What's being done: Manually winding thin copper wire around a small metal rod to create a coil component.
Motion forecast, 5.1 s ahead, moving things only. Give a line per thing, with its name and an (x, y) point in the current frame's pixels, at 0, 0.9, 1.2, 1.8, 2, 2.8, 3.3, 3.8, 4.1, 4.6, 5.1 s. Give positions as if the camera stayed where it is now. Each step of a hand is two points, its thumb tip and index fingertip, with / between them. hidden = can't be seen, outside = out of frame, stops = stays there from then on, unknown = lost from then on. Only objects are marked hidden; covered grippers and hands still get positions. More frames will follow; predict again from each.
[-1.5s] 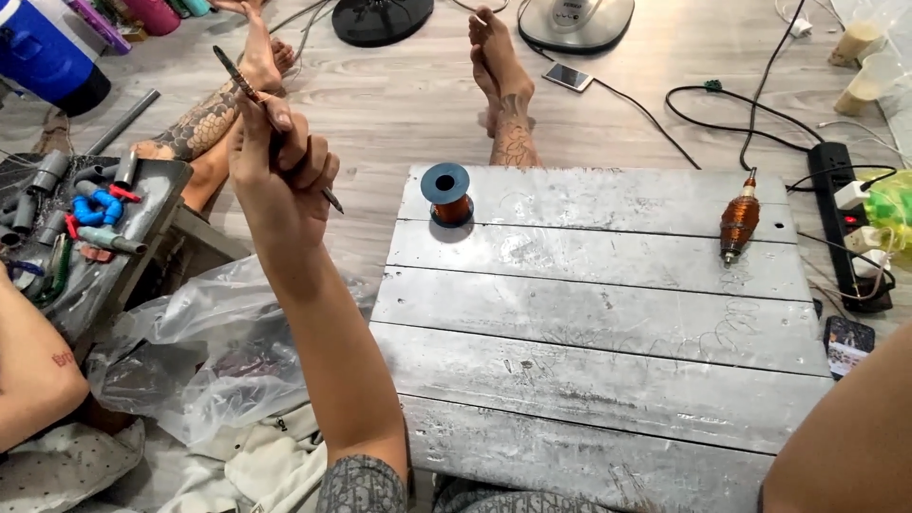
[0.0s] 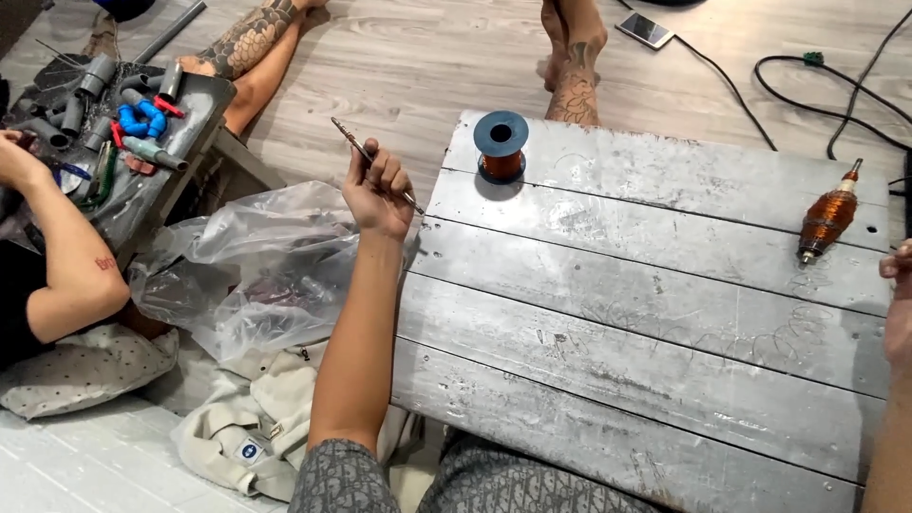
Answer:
thin metal rod: (376, 165) (388, 164) (389, 165) (547, 228) (585, 268) (608, 246) (599, 232) (577, 221) stops
thin curly copper wire strand: (741, 342) (741, 342) (741, 342) hidden hidden (718, 354) (719, 358) (750, 353) (766, 356) (740, 364) (740, 364)
left hand: (353, 145)/(366, 146) (371, 147)/(385, 141) (372, 147)/(385, 142) (542, 233)/(548, 245) (575, 268)/(567, 291) (609, 262)/(619, 246) (589, 229)/(603, 228) (573, 220)/(575, 215) (571, 219)/(567, 218) (572, 204)/(569, 211) (565, 221)/(583, 208)
right hand: outside/(901, 252) outside/(902, 242) outside/(906, 243) (657, 276)/(662, 224) (599, 274)/(597, 243) (659, 255)/(652, 253) (685, 253)/(680, 265) (814, 255)/(809, 264) outside outside outside

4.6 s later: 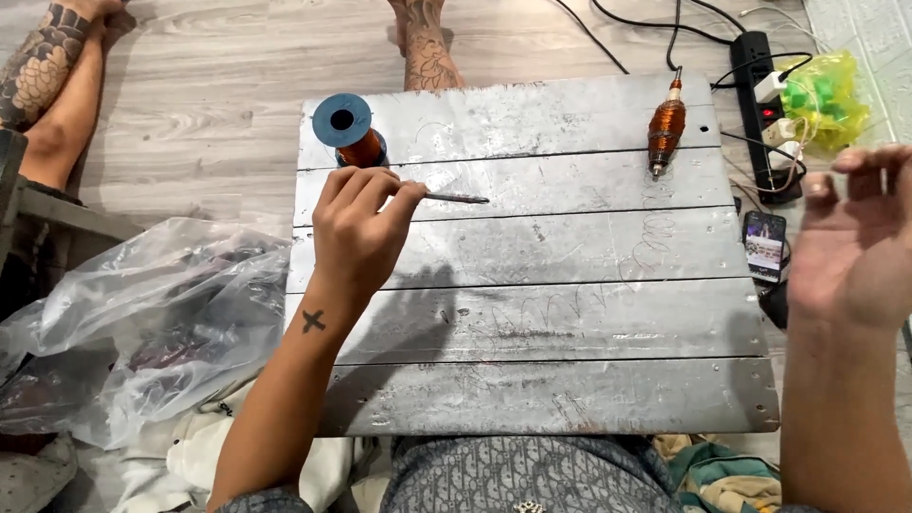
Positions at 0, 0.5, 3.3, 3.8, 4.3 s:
thin metal rod: (425, 195) (424, 195) (383, 235) stops
left hand: (419, 182)/(417, 190) (424, 200)/(433, 183) (489, 224)/(499, 220) (497, 235)/(511, 215) (571, 344)/(599, 321)
right hand: outside/(893, 162) (907, 147)/(883, 148) unknown

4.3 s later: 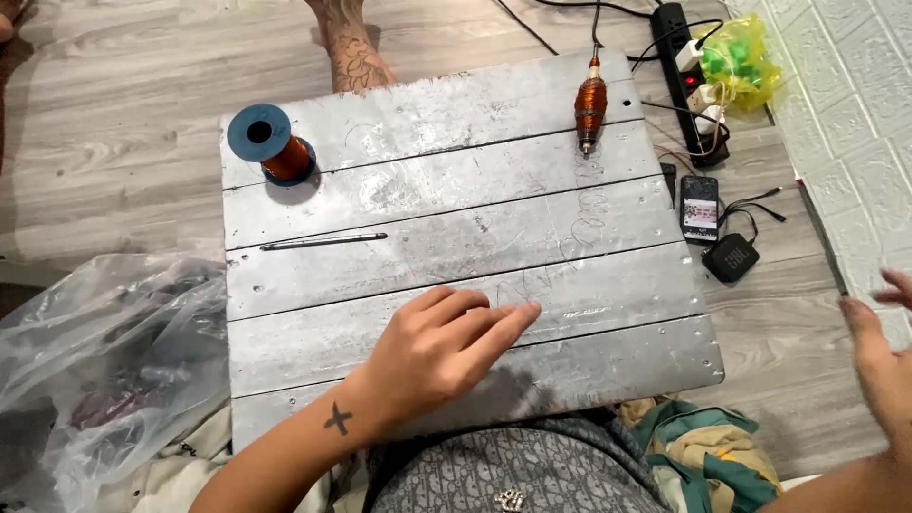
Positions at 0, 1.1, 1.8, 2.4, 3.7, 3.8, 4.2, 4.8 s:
thin curly copper wire strand: (559, 271) (563, 258) (567, 257) (563, 259) (552, 261) (557, 262) (547, 253) (533, 241)
left hand: (512, 330)/(533, 305) (472, 309)/(486, 300) (465, 297)/(465, 295) (468, 300)/(468, 295) (423, 393)/(415, 383) (408, 379)/(405, 378) (363, 350)/(361, 347) (362, 318)/(364, 317)
right hand: (852, 303)/(892, 268) (507, 287)/(497, 295) (493, 287)/(485, 296) (478, 291)/(467, 288) (425, 376)/(427, 360) (437, 351)/(424, 350) (432, 325)/(433, 332) (433, 341)/(403, 288)

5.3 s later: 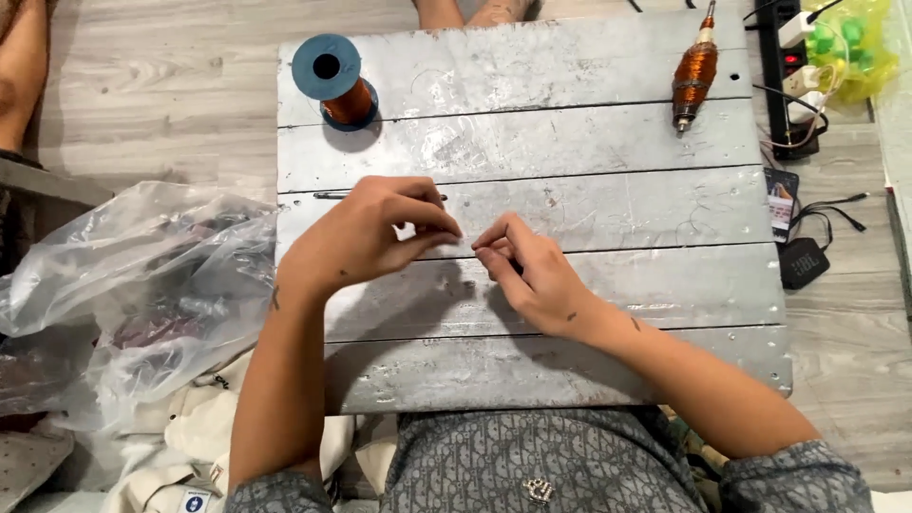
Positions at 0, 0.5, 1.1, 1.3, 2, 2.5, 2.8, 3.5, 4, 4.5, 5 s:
thin metal rod: (373, 195) (383, 203) (465, 228) (463, 235) (466, 286) (473, 240) (462, 240) (457, 240) (467, 263) (457, 223) (465, 281)
thin curly copper wire strand: (606, 217) (610, 221) (607, 220) (609, 220) (621, 223) (599, 203) (603, 218) (614, 226) stops
left hand: (450, 235)/(451, 239) (417, 198)/(413, 192) (473, 212)/(491, 219) (475, 206)/(470, 258) (480, 279)/(487, 291) (484, 232)/(481, 263) (479, 220)/(470, 258) (467, 236)/(468, 258) (481, 253)/(472, 283) (469, 206)/(462, 239) (480, 276)/(475, 302)
right hand: (485, 255)/(477, 249) (509, 227)/(507, 227) (508, 230)/(512, 227) (506, 229)/(506, 227) (503, 237)/(495, 238) (502, 250)/(501, 252) (496, 249)/(501, 248) (503, 246)/(503, 248) (501, 251)/(506, 245) (494, 254)/(498, 253) (498, 241)/(497, 241)

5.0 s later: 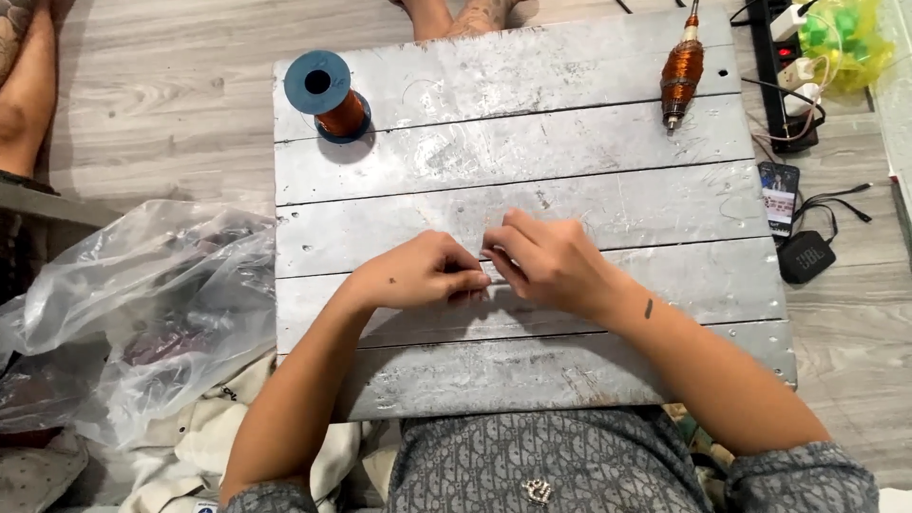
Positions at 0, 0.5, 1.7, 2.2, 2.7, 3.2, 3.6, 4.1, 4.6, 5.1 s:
thin metal rod: (462, 282) (447, 229) (468, 219) (464, 227) (472, 276) (464, 216) (459, 221) (465, 283) (457, 210) (469, 284)
thin curly copper wire strand: (613, 228) (608, 230) (617, 221) (632, 221) stops
left hand: (477, 278)/(472, 304) (457, 213)/(453, 250) (468, 219)/(474, 225) (472, 231)/(474, 237) (483, 272)/(480, 283) (461, 213)/(454, 243) (460, 220)/(453, 242) (475, 271)/(463, 300) (460, 203)/(460, 236) (476, 283)/(461, 304)
right hand: (493, 243)/(491, 242) (492, 250)/(491, 247) (498, 222)/(493, 218) (492, 234)/(492, 230) (499, 226)/(499, 223) (496, 234)/(499, 235) (492, 248)/(499, 256) (498, 234)/(493, 228) (492, 242)/(486, 221) (495, 257)/(487, 259)

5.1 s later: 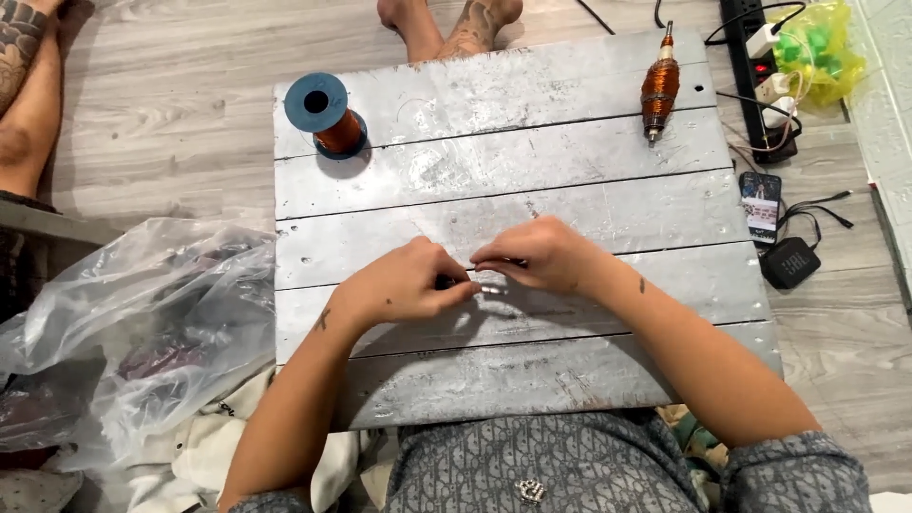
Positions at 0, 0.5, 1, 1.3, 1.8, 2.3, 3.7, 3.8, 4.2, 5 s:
thin metal rod: (459, 286) (456, 218) (468, 299) (451, 228) (468, 276) (445, 214) (477, 247) (473, 266) (452, 204) (461, 224)
thin curly copper wire strand: (613, 225) (613, 226) (614, 226) (613, 227) (625, 216) (621, 214) (635, 222) stops
left hand: (465, 286)/(451, 306) (462, 214)/(460, 242) (477, 299)/(467, 317) (457, 230)/(447, 239) (476, 275)/(467, 293) (450, 214)/(454, 214) (479, 242)/(476, 249) (476, 259)/(478, 263) (460, 204)/(449, 208) (458, 224)/(460, 233)
right hand: (484, 259)/(476, 262) (488, 232)/(475, 231) (490, 276)/(483, 279) (486, 242)/(486, 242) (482, 244)/(481, 249) (485, 232)/(481, 230) (492, 242)/(475, 241) (495, 233)/(482, 232) (493, 240)/(483, 235) (495, 244)/(476, 248)

